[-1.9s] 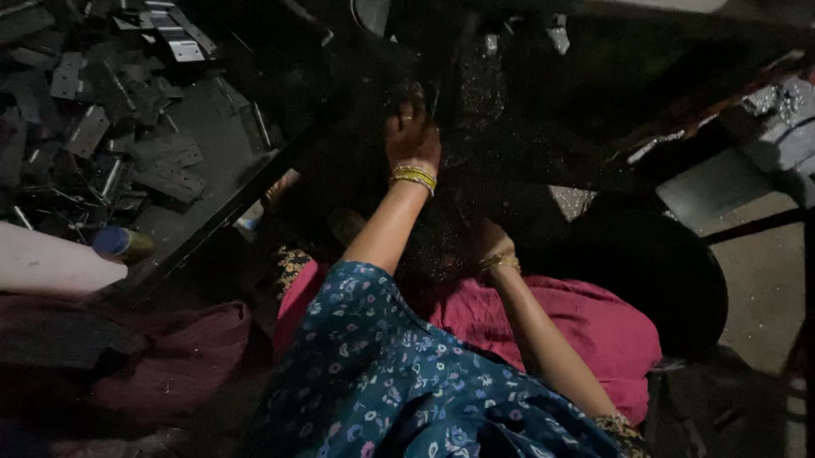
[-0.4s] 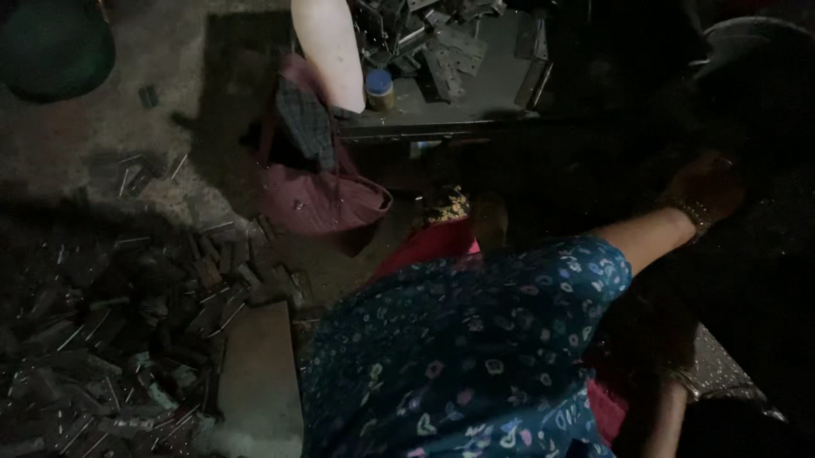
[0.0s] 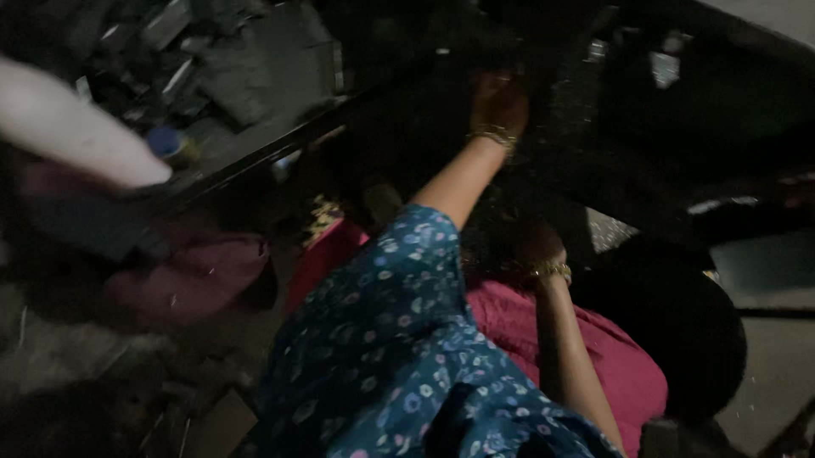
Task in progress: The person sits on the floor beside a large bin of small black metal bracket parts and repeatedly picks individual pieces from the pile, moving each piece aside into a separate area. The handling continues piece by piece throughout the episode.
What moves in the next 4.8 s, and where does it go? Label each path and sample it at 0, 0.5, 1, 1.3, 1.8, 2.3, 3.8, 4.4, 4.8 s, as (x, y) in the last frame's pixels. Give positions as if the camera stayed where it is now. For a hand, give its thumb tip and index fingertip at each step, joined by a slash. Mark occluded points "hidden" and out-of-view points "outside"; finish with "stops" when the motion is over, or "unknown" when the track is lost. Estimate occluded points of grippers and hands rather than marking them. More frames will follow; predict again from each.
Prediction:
dark metal hinge: (330, 69) (330, 69) (330, 69) (330, 69) (330, 69) (311, 30) (500, 108) (502, 99) (503, 96)
thin metal machine lever: hidden hidden hidden (494, 227) (500, 227) (535, 207) hidden (499, 207) (496, 215)
left hand: (515, 91)/(516, 65) (509, 99)/(518, 72) (500, 102)/(509, 75) (502, 100)/(514, 70) (516, 89)/(511, 82) (333, 40)/(312, 36) (502, 141)/(490, 113) (501, 137)/(503, 109) (505, 133)/(506, 94)
right hand: (508, 231)/(523, 217) (489, 236)/(504, 245) (483, 236)/(494, 247) (489, 242)/(496, 239) (492, 252)/(506, 244) (549, 183)/(586, 179) (510, 214)/(518, 203) (494, 222)/(510, 227) (491, 229)/(504, 231)

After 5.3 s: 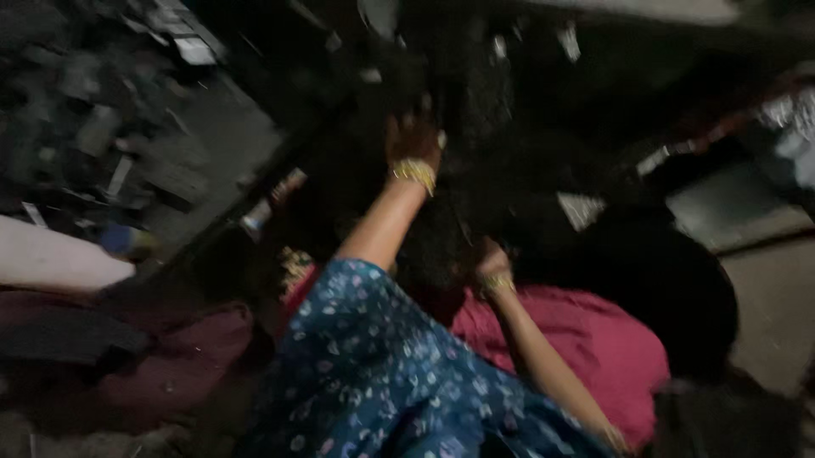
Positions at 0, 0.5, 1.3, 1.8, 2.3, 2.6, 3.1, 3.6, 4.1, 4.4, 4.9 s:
dark metal hinge: (425, 108) (427, 102) (430, 97) (427, 83) (427, 74) (409, 132) (428, 113) (433, 96) stops
left hand: (442, 139)/(434, 112) (445, 134)/(442, 108) (437, 116)/(439, 92) (437, 93)/(433, 66) (437, 102)/(440, 73) (417, 155)/(417, 133) (441, 129)/(437, 119) (451, 115)/(439, 105) (453, 113)/(439, 91) (446, 127)/(438, 99) (445, 119)/(442, 99)
right hand: (462, 239)/(476, 240) (463, 242)/(474, 244) (467, 240)/(472, 239) (462, 249)/(469, 247) (465, 219)/(484, 207) (473, 189)/(493, 177) (474, 191)/(494, 183) (463, 235)/(479, 228) (472, 240)/(482, 231) (473, 245)/(480, 240) (485, 246)/(487, 228)

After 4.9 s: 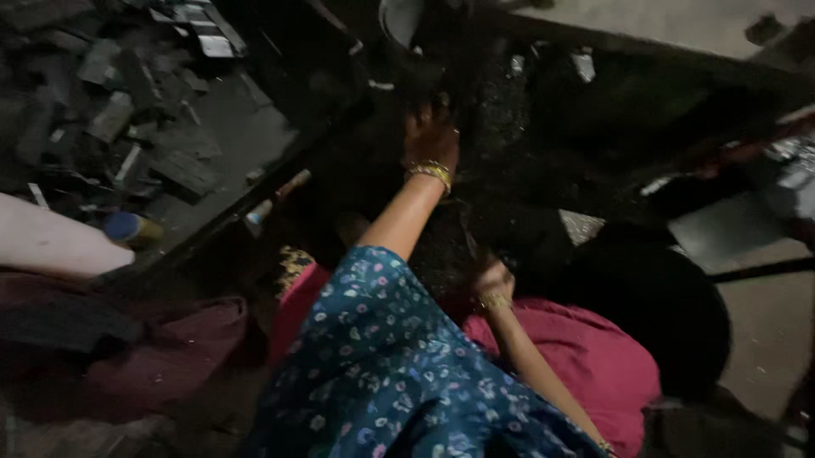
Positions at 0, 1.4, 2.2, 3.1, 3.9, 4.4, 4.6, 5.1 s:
dark metal hinge: (186, 140) (186, 140) (253, 127) (447, 125) (443, 112) (446, 100) (443, 92) (445, 81)
thin metal machine lever: (470, 239) (507, 205) hidden hidden (463, 233) (469, 235) stops
left hand: (455, 128)/(453, 109) (290, 86)/(260, 77) (245, 125)/(222, 106) (458, 149)/(446, 126) (456, 141)/(445, 115) (452, 133)/(458, 106) (453, 122)/(457, 96) (455, 113)/(458, 93)
right hand: (486, 257)/(489, 239) (519, 205)/(540, 193) (474, 229)/(498, 222) (471, 250)/(482, 239) (469, 259)/(487, 231) (476, 253)/(490, 232) (481, 250)/(492, 232) (481, 256)/(492, 239)

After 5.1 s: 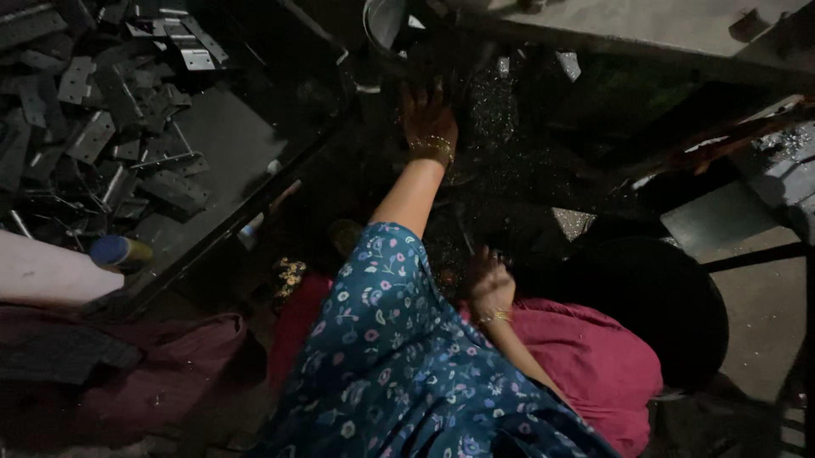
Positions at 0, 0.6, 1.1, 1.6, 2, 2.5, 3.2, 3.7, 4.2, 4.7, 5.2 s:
dark metal hinge: (434, 87) (434, 86) (433, 141) (429, 131) (441, 110) (436, 105) (436, 107) (436, 93) (436, 86) hidden hidden
dark metal hinge: (173, 193) (173, 193) (173, 193) (173, 193) (173, 193) (173, 193) (173, 193) (173, 193) (173, 193) (173, 193) (192, 185)
left hand: (445, 117)/(447, 96) (447, 103)/(443, 88) (438, 161)/(436, 141) (451, 161)/(438, 132) (456, 138)/(445, 102) (451, 126)/(448, 100) (443, 128)/(447, 108) (448, 107)/(449, 85) (442, 83)/(442, 64) (348, 139)/(342, 137) (216, 160)/(192, 157)
right hand: (477, 258)/(488, 240) (470, 249)/(483, 232) (483, 220)/(486, 223) (488, 226)/(490, 230) (474, 246)/(478, 241) (473, 252)/(479, 244) (477, 250)/(480, 250) (466, 257)/(480, 252) (464, 256)/(483, 249) (495, 221)/(523, 214) (488, 211)/(519, 196)

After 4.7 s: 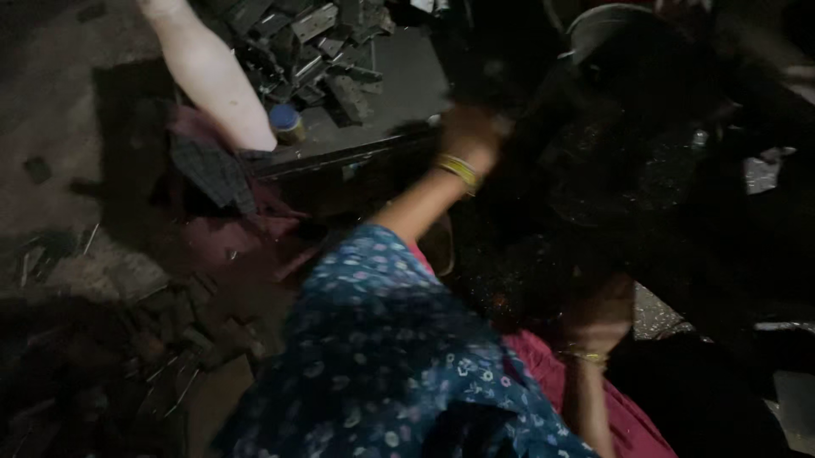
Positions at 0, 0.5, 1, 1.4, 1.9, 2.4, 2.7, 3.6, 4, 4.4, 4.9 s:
dark metal hinge: (348, 98) (350, 98) (569, 124) (587, 166) (597, 147) (606, 136) (608, 134) (604, 163) (585, 161) (596, 147) (588, 153)
left hand: (490, 129)/(485, 125) (368, 88)/(350, 76) (564, 128)/(569, 116) (576, 197)/(573, 173) (580, 179)/(589, 153) (587, 161)/(591, 154) (594, 157)/(608, 143) (576, 183)/(586, 172) (575, 198)/(589, 164) (590, 181)/(593, 147) (578, 188)/(587, 159)
right hand: (575, 276)/(607, 285) (579, 263)/(619, 267) (552, 274)/(589, 273) (537, 277)/(552, 286) (527, 291)/(537, 295) (526, 300)/(536, 301) (522, 303)/(530, 303) (574, 247)/(606, 258) (561, 253)/(584, 269) (537, 276)/(543, 276) (532, 291)/(538, 292)

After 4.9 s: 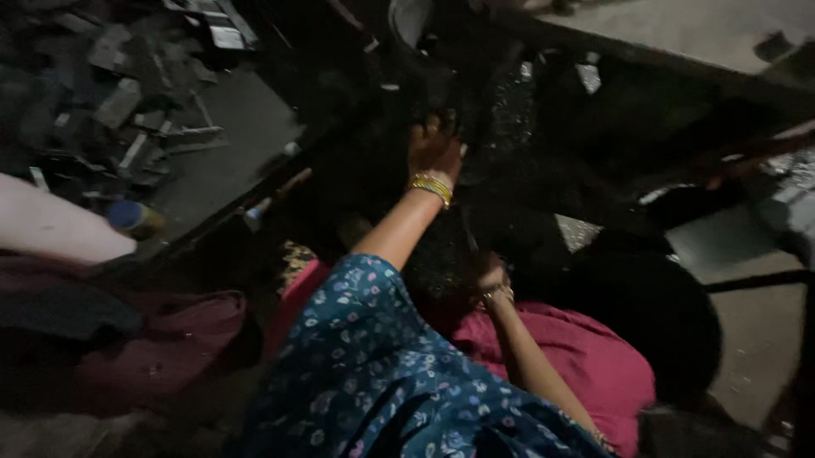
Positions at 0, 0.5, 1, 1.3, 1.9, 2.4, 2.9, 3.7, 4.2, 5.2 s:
dark metal hinge: (447, 120) (453, 97) (449, 83) (456, 88) hidden hidden hidden hidden hidden hidden
dark metal hinge: (194, 140) (194, 140) (194, 140) (194, 140) (194, 140) (281, 86) (455, 134) (446, 116) (451, 104) (458, 85)
left hand: (465, 149)/(460, 121) (463, 120)/(463, 105) (463, 122)/(460, 109) (469, 107)/(463, 86) (436, 110)/(435, 100) (282, 89)/(267, 81) (478, 163)/(466, 143) (459, 141)/(466, 110) (461, 126)/(469, 103) (467, 107)/(467, 92)
right hand: (472, 255)/(478, 254) (475, 257)/(482, 256) (475, 253)/(483, 252) (475, 249)/(484, 248) (487, 243)/(504, 242) (497, 223)/(519, 211) (464, 224)/(493, 237) (469, 249)/(485, 243) (477, 249)/(479, 226) (480, 253)/(485, 241)

